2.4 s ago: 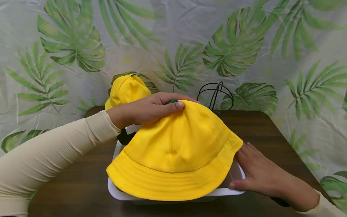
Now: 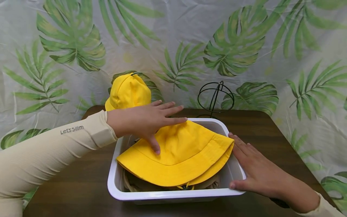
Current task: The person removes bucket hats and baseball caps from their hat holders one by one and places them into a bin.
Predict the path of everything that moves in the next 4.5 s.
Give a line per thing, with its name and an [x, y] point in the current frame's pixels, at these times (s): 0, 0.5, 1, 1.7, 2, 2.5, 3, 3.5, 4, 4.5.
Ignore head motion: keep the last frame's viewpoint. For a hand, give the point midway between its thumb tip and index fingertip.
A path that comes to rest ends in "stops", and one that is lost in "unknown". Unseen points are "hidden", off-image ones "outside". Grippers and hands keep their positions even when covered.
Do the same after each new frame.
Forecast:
yellow bucket hat: [177, 153] [177, 153] [178, 155] [177, 161] [177, 164] [174, 157] stops
yellow bucket hat: [128, 93] [128, 93] [128, 93] [128, 93] [128, 93] [128, 93] [128, 93] [128, 93] [128, 93] [133, 101]
left hand: [176, 136] [163, 146] [167, 149] [199, 166] [197, 172] [190, 147] [155, 79] [144, 74] [139, 72] [137, 73]

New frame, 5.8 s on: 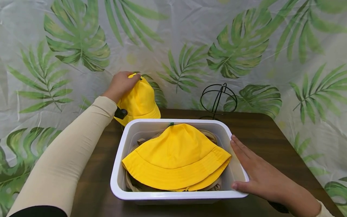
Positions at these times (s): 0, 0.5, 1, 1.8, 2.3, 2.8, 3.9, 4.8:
yellow bucket hat: [138, 100] [138, 100] [140, 100] [138, 101] [138, 100] [138, 98] [134, 96] [133, 93]
left hand: [140, 78] [141, 80] [141, 71] [140, 73] [138, 75] [141, 73] [136, 67] [126, 63]

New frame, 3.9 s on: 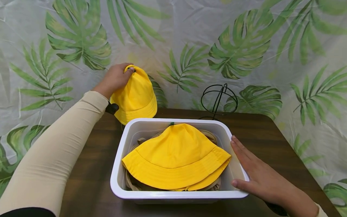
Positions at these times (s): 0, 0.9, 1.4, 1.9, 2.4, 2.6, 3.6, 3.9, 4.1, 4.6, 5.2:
yellow bucket hat: [135, 95] [134, 92] [132, 93] [130, 91] [129, 89] [125, 88] [110, 85] [107, 84] [107, 86] [107, 86] [129, 95]
left hand: [137, 66] [127, 62] [121, 65] [112, 67] [110, 63] [105, 65] [87, 66] [83, 59] [86, 54] [90, 47] [130, 53]

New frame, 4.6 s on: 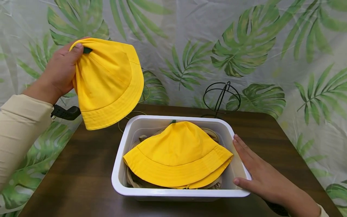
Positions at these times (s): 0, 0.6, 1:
yellow bucket hat: [108, 83] [130, 92] [145, 100]
left hand: [92, 43] [131, 50] [153, 52]

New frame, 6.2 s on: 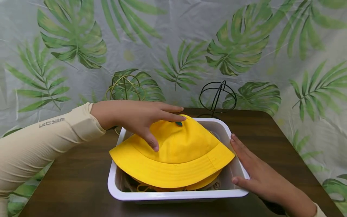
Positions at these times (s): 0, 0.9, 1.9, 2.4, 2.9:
yellow bucket hat: [173, 152] [175, 155] [175, 160] [175, 165] hidden
left hand: [175, 133] [153, 147] [178, 162] [180, 168] unknown

